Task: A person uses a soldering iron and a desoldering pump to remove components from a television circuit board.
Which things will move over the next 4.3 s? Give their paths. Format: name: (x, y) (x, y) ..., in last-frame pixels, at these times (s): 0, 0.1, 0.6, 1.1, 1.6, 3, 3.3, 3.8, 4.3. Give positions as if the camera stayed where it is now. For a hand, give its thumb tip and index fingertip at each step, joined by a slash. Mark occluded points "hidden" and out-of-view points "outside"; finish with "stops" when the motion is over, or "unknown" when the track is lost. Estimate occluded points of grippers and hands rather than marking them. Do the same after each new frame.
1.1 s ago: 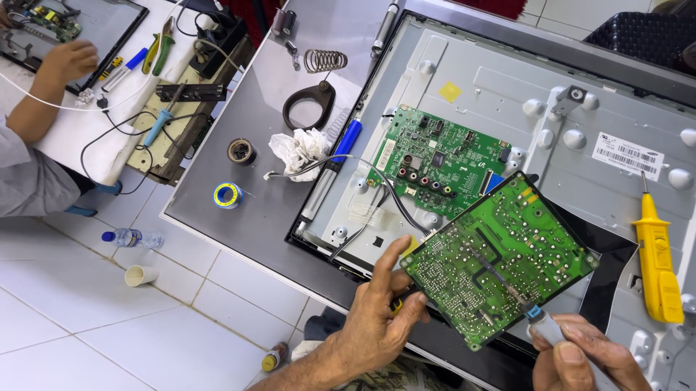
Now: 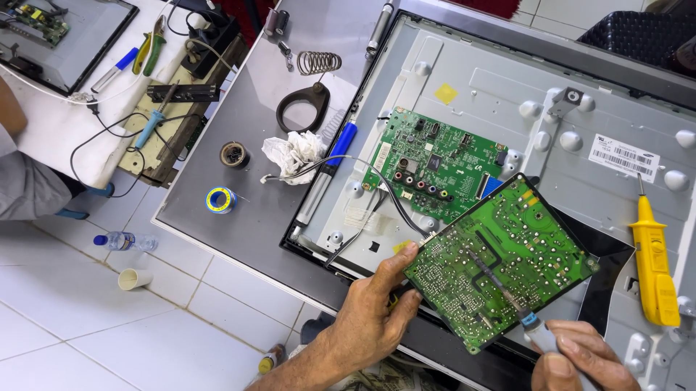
soldering iron with grey and blue handle: (538, 331) (536, 334) (543, 326) (534, 344) (542, 337) (558, 304) (562, 303) (562, 304) (557, 307)
right hand: (554, 358)/(562, 334) (550, 354)/(560, 335) (562, 338)/(558, 326) (552, 357)/(545, 347) (560, 365)/(567, 342) (586, 308)/(587, 316) (591, 314)/(592, 325) stops

